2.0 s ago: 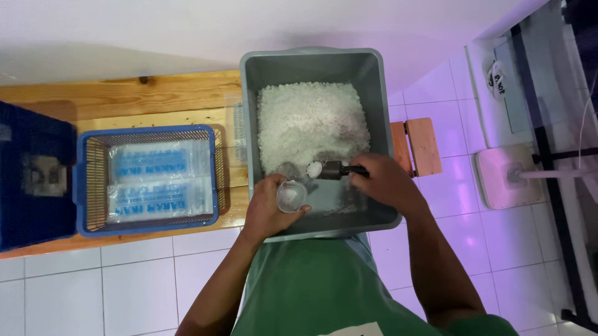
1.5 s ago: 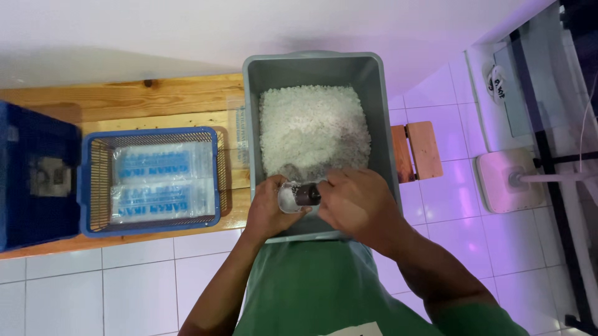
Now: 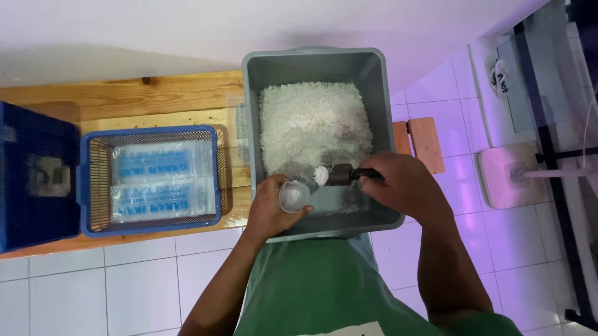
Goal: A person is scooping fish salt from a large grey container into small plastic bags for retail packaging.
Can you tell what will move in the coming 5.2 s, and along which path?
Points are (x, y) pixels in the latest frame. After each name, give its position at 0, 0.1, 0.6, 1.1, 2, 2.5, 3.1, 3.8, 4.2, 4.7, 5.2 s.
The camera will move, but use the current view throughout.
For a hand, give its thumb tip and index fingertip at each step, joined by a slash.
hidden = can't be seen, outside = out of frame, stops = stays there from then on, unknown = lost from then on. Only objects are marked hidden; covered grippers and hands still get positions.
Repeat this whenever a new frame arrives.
small black scoop: (348, 174) (337, 182) (335, 176) (324, 162) (324, 188) (361, 176) (357, 162) (359, 176) (313, 194) (362, 189) (348, 162)
right hand: (361, 182)/(365, 173) (347, 187)/(355, 184) (351, 185)/(357, 179) (329, 169)/(336, 165) (333, 190)/(349, 190) (370, 190)/(381, 195) (363, 177)/(371, 166) (372, 188)/(376, 179) (317, 203)/(332, 195) (367, 197)/(377, 202) (354, 171)/(359, 163)

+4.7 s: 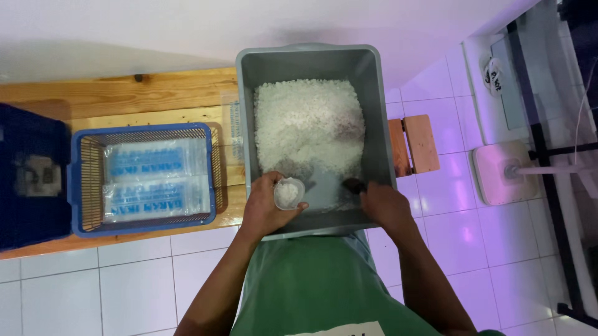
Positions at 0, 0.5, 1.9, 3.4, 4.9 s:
small black scoop: (357, 187) (343, 159) (358, 151) (363, 156) (363, 156)
clear Garam Ikan salt bag: (289, 193) (287, 195) (287, 194) (311, 195) (334, 181)
left hand: (304, 208)/(279, 179) (303, 212)/(279, 183) (299, 208)/(277, 178) (318, 206)/(302, 178) (338, 216)/(331, 171)
right hand: (362, 194)/(372, 200) (349, 168)/(354, 161) (372, 160)/(380, 155) (311, 178)/(309, 175) (333, 204)/(325, 176)

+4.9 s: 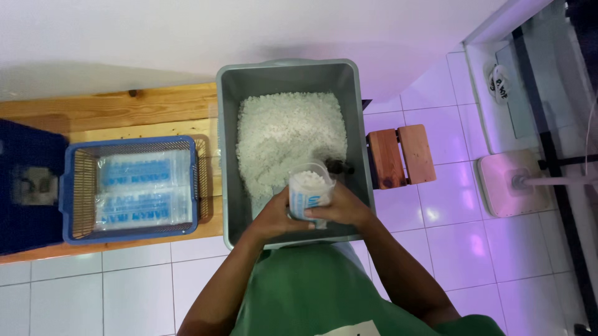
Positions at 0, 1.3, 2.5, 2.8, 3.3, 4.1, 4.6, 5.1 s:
clear Garam Ikan salt bag: (309, 193) (296, 189) (284, 183) (285, 183) (287, 186) (290, 185) (292, 190) (293, 190)
left hand: (312, 228)/(308, 183) (305, 207)/(292, 183) (292, 197)/(281, 178) (292, 203)/(279, 178) (295, 206)/(283, 178) (298, 192)/(289, 174) (299, 182)/(293, 171) (296, 169)/(292, 163)
right hand: (307, 216)/(301, 188) (294, 165)/(302, 172) (290, 217)/(293, 199) (285, 223)/(290, 204) (288, 212)/(289, 208) (286, 220)/(282, 204) (290, 201)/(286, 199) (291, 187)/(291, 202)

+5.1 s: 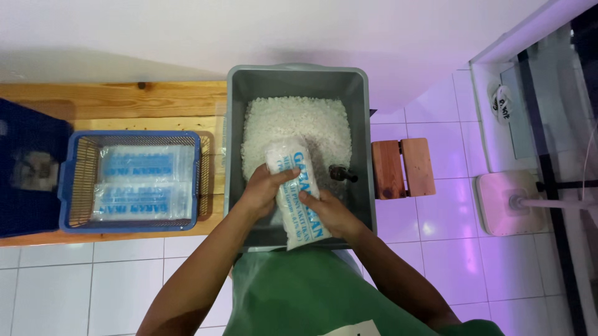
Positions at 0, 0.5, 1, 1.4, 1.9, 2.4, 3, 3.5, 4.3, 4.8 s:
clear Garam Ikan salt bag: (297, 192) (299, 194) (303, 195) (303, 195) (300, 195) (316, 188) (302, 199) (296, 203) (290, 206) (293, 211)
left hand: (302, 171)/(298, 165) (300, 155)/(299, 162) (304, 155)/(298, 160) (311, 165)/(298, 162) (309, 169)/(302, 160) (325, 216)/(318, 153) (307, 212)/(304, 192) (304, 214)/(303, 198) (281, 193)/(282, 189) (279, 204)/(274, 207)
right hand: (295, 189)/(294, 204) (300, 193)/(293, 201) (303, 195)/(297, 205) (301, 196)/(296, 207) (302, 196)/(296, 205) (300, 222)/(308, 175) (335, 175)/(326, 182) (295, 183)/(306, 193) (303, 192)/(303, 187) (305, 199)/(311, 200)

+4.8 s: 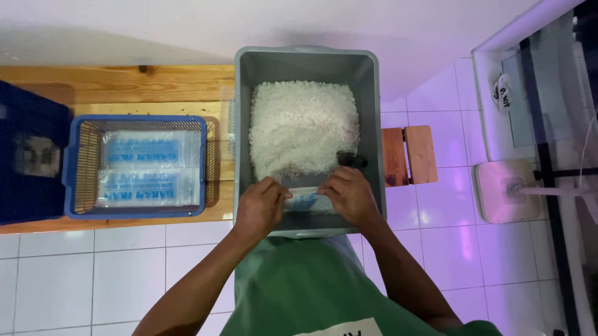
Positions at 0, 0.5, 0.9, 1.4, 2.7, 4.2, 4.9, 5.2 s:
clear Garam Ikan salt bag: (305, 199) (303, 200) (303, 201) (310, 201) (87, 199) outside outside outside
left hand: (290, 193)/(285, 195) (295, 194)/(290, 194) (291, 201)/(290, 204) (301, 200)/(300, 201) (64, 196)/(68, 204) outside outside outside
right hand: (317, 187)/(323, 188) (314, 191)/(315, 191) (311, 201)/(314, 201) (311, 201)/(311, 198) (102, 198)/(108, 192) outside outside outside

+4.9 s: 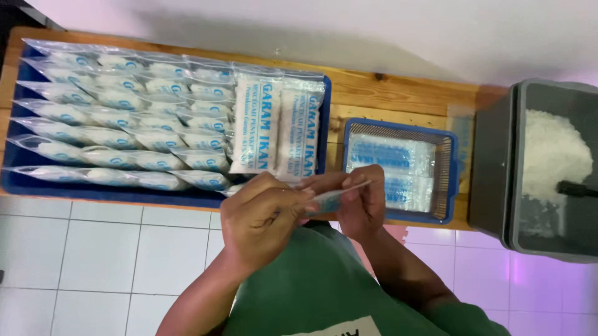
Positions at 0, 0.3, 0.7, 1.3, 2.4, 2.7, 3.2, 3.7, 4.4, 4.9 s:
clear Garam Ikan salt bag: (327, 201) (279, 199) (188, 194) (196, 142) (214, 119) (216, 120) (214, 121) (208, 118) (216, 123) (216, 123)
left hand: (311, 196)/(312, 197) (258, 195)/(253, 196) (155, 187)/(152, 190) (161, 79)/(159, 71) (207, 88)/(188, 59) (212, 147)/(196, 124) (205, 151)/(197, 119) (216, 170)/(213, 148) (352, 214)/(352, 194) (366, 211)/(365, 202)
right hand: (355, 189)/(345, 189) (303, 187)/(300, 187) (208, 194)/(206, 195) (191, 197)/(199, 177) (207, 169)/(232, 153) (208, 168)/(235, 156) (211, 170)/(234, 163) (245, 168)/(248, 179) (357, 184)/(359, 194) (368, 190)/(365, 197)

